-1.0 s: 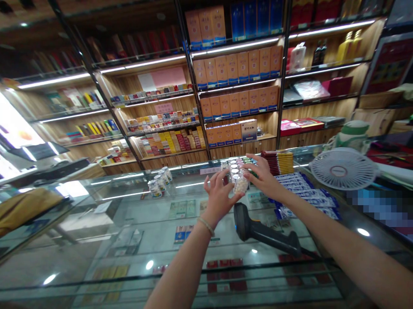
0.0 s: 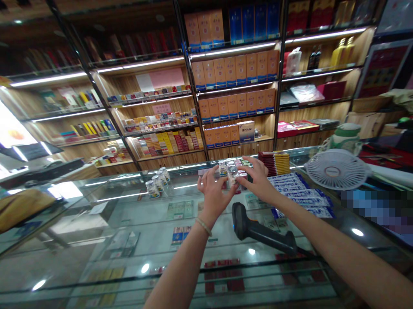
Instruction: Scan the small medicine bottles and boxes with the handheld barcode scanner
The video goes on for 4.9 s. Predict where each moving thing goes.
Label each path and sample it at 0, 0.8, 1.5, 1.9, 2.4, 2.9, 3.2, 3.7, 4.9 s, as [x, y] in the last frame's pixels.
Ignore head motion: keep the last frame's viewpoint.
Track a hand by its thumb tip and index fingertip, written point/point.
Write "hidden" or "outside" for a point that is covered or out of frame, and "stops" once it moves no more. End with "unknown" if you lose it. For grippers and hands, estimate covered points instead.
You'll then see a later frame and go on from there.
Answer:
small white-capped medicine bottle: [232, 181] [231, 177] [220, 184] [222, 186] [222, 185] [222, 182] [223, 177] stops
left hand: [235, 185]/[230, 182] [228, 182]/[228, 179] [218, 192]/[217, 190] [219, 194]/[217, 192] [219, 194]/[216, 179] [218, 186]/[218, 177] [219, 181]/[219, 172] [219, 178]/[219, 168] [217, 176]/[215, 161]
right hand: [237, 177]/[236, 171] [237, 177]/[235, 176] [225, 186]/[227, 186] [227, 188]/[228, 187] [229, 187]/[224, 179] [222, 177]/[224, 176] [220, 165]/[222, 169] [221, 162]/[222, 165] [225, 160]/[223, 157]

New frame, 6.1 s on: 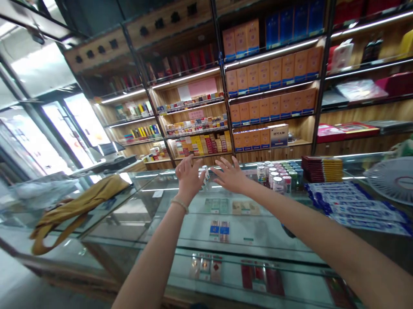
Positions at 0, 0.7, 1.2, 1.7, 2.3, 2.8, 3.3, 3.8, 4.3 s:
small white-capped medicine bottle: [198, 180] [198, 180] [198, 184] [201, 187] [210, 194] [220, 189] [249, 178] [270, 170] [273, 165]
left hand: [203, 171]/[201, 160] [193, 184]/[190, 177] [197, 191]/[194, 185] [197, 192]/[198, 191] [206, 199]/[206, 199] [215, 196]/[216, 196] [245, 184]/[245, 184] [266, 175]/[266, 175] [268, 169]/[267, 169]
right hand: [214, 180]/[211, 169] [204, 187]/[204, 178] [201, 191]/[202, 182] [205, 191]/[205, 190] [215, 198]/[215, 199] [226, 195]/[226, 194] [255, 184]/[255, 185] [277, 176]/[277, 177] [279, 170]/[278, 171]

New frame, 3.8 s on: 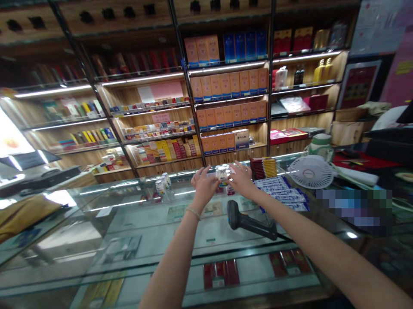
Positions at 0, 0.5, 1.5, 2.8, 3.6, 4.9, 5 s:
right hand: [227, 181]/[228, 182] [229, 175]/[230, 176] [229, 180]/[230, 174] [234, 175]/[232, 163] [234, 178]/[232, 170] stops

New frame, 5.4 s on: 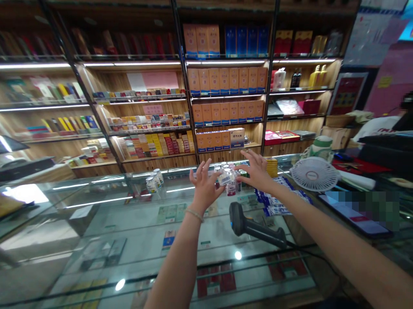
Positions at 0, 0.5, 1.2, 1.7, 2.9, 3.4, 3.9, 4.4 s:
black handheld barcode scanner: [250, 226] [250, 226] [251, 227] [256, 211] [250, 213] [247, 219] [247, 226] [247, 226]
right hand: [237, 177]/[235, 170] [242, 199]/[237, 181] [247, 231]/[248, 219] [254, 221]/[253, 212] [251, 220]/[248, 208] [242, 225]/[244, 213] [237, 238]/[239, 215] [236, 226]/[240, 201]

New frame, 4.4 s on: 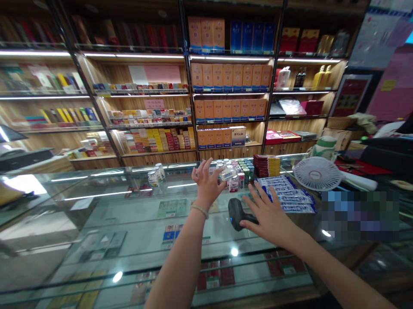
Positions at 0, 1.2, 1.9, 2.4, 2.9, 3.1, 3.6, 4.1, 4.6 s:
small white-capped medicine bottle: [228, 173] [222, 170] [225, 173] [227, 172] [224, 168] [220, 166] [222, 168] [220, 176] [221, 179]
left hand: [224, 181]/[223, 171] [222, 176]/[218, 171] [226, 179]/[223, 178] [233, 180]/[223, 172] [224, 175]/[220, 171] [222, 173]/[219, 171] [222, 175]/[219, 173] [220, 184]/[217, 182] [221, 188]/[218, 184]
right hand: [239, 221]/[243, 197] [232, 163]/[226, 157] [231, 165]/[227, 161] [227, 162]/[234, 162] [226, 161]/[228, 160] [227, 165]/[226, 160] [228, 166]/[225, 158] [226, 174]/[222, 169] [225, 177]/[222, 174]

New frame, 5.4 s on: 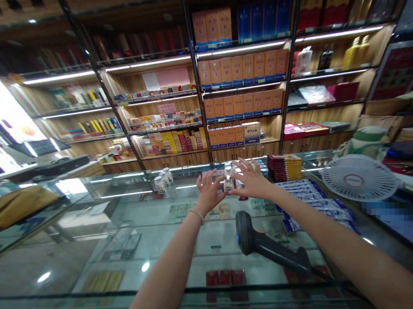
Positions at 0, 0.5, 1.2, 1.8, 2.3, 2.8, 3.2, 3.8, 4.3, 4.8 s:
small white-capped medicine bottle: [159, 185] [159, 185] [159, 185] [159, 185] [159, 185] [159, 185] [159, 185] [159, 185] [160, 189] [166, 194]
left hand: [226, 192]/[224, 179] [227, 187]/[226, 175] [226, 186]/[226, 173] [226, 185]/[225, 172] [227, 191]/[223, 171] [187, 194]/[187, 174] [155, 199]/[154, 181] [154, 197]/[152, 186] [153, 198]/[157, 193] [159, 200]/[161, 199]
right hand: [230, 193]/[230, 178] [230, 186]/[231, 175] [233, 178]/[232, 173] [233, 178]/[233, 171] [234, 180]/[232, 173] [210, 182]/[206, 169] [174, 195]/[171, 181] [160, 199]/[163, 187] [163, 197]/[161, 189] [170, 198]/[170, 199]

